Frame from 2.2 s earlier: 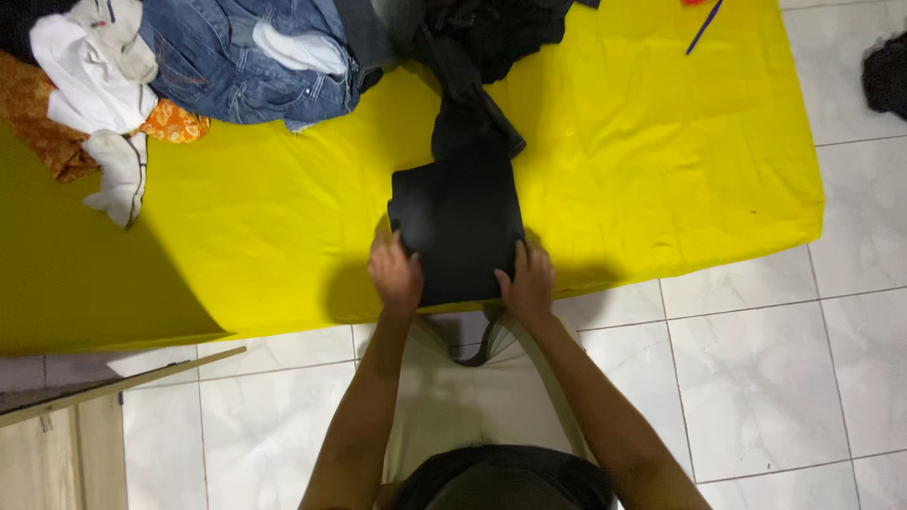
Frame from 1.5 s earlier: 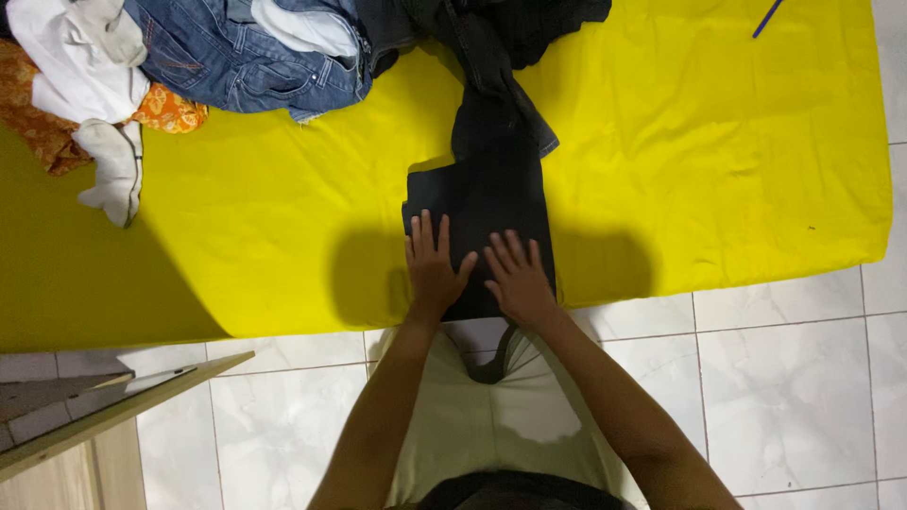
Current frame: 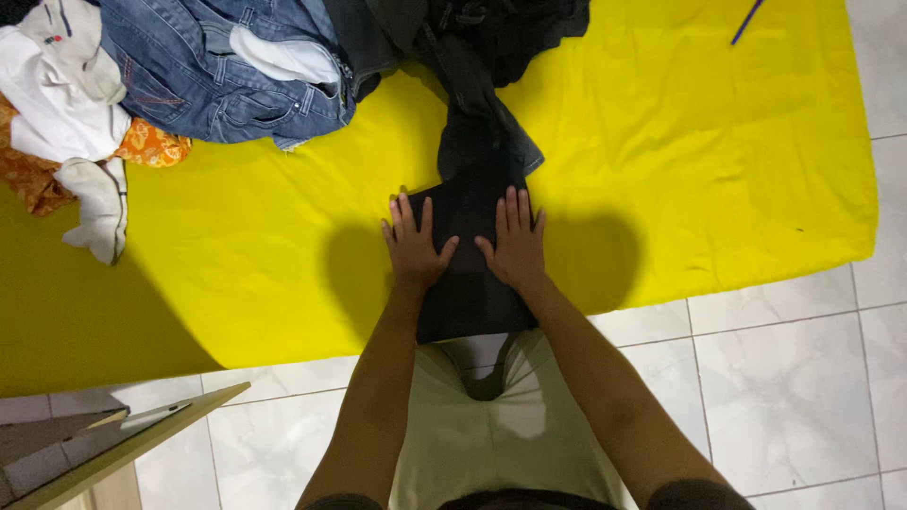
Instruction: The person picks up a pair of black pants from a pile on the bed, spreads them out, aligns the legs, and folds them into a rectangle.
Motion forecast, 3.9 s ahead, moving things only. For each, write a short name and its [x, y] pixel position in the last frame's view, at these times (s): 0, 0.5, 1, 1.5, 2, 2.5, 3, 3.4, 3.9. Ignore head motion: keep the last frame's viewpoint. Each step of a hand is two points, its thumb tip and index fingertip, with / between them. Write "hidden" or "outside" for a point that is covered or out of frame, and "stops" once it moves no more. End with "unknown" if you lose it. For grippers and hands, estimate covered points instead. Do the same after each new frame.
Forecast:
folded black pants: [469, 261] [469, 261] [469, 261] [469, 261] [469, 261] [469, 261] [469, 261] [469, 261] [452, 254]
left hand: [455, 239]/[426, 199] [442, 309]/[396, 267] [460, 327]/[437, 267] [445, 319]/[445, 271] [468, 346]/[442, 285] [442, 321]/[423, 284] [436, 317]/[417, 279] [437, 331]/[416, 276] [410, 299]/[389, 286]
right hand: [479, 238]/[504, 199] [490, 308]/[524, 271] [448, 263]/[459, 219] [450, 258]/[462, 217] [485, 365]/[498, 321] [462, 349]/[474, 305] [391, 233]/[397, 192] [454, 293]/[468, 254] [509, 303]/[515, 291]

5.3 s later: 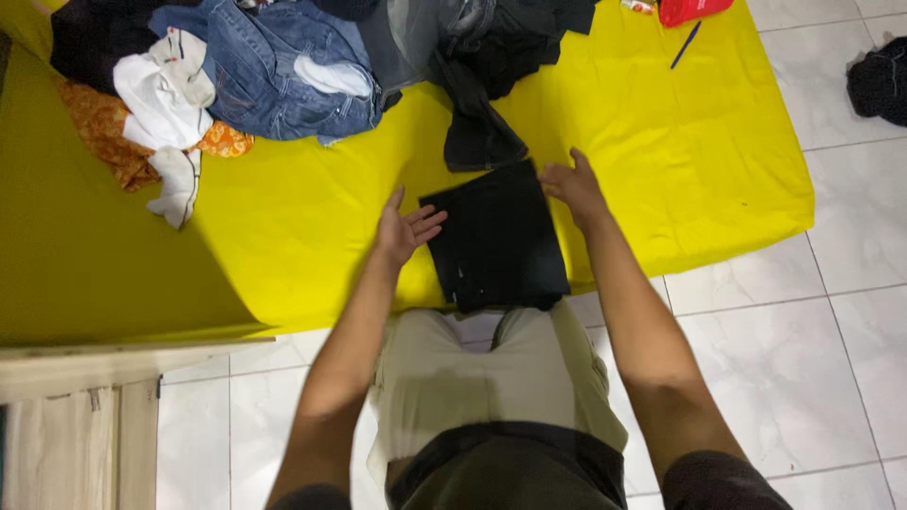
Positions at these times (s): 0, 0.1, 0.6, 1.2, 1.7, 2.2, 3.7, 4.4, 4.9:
left hand: [402, 197]/[408, 209] [414, 202]/[403, 202] [485, 261]/[459, 220] [486, 271]/[455, 218] [462, 258]/[417, 238] [456, 262]/[445, 259] [473, 263]/[448, 228] [468, 273]/[446, 230] [460, 259]/[440, 221]
right hand: [548, 174]/[552, 164] [531, 193]/[545, 179] [477, 239]/[482, 215] [498, 275]/[512, 246] [545, 285]/[553, 284] [544, 250]/[561, 240] [502, 224]/[532, 193] [499, 248]/[526, 214] [501, 245]/[527, 214]

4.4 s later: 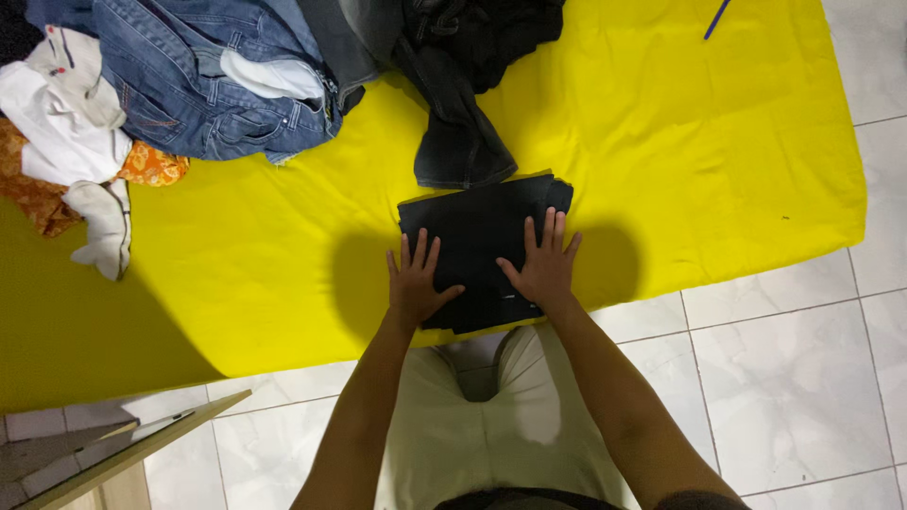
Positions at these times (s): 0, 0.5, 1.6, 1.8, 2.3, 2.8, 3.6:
folded black pants: [483, 254] [483, 254] [498, 240] [513, 249] [549, 275] [592, 350] [528, 387]
left hand: [463, 291]/[435, 239] [454, 273]/[427, 230] [456, 281]/[444, 291] [478, 295]/[473, 306] [445, 308]/[450, 320] [525, 296]/[547, 277] [433, 386]/[489, 352]
right hand: [499, 260]/[531, 217] [500, 258]/[532, 217] [513, 304]/[506, 303] [517, 300]/[506, 295] [568, 310]/[575, 288] [581, 383]/[585, 337] [617, 409]/[587, 363]

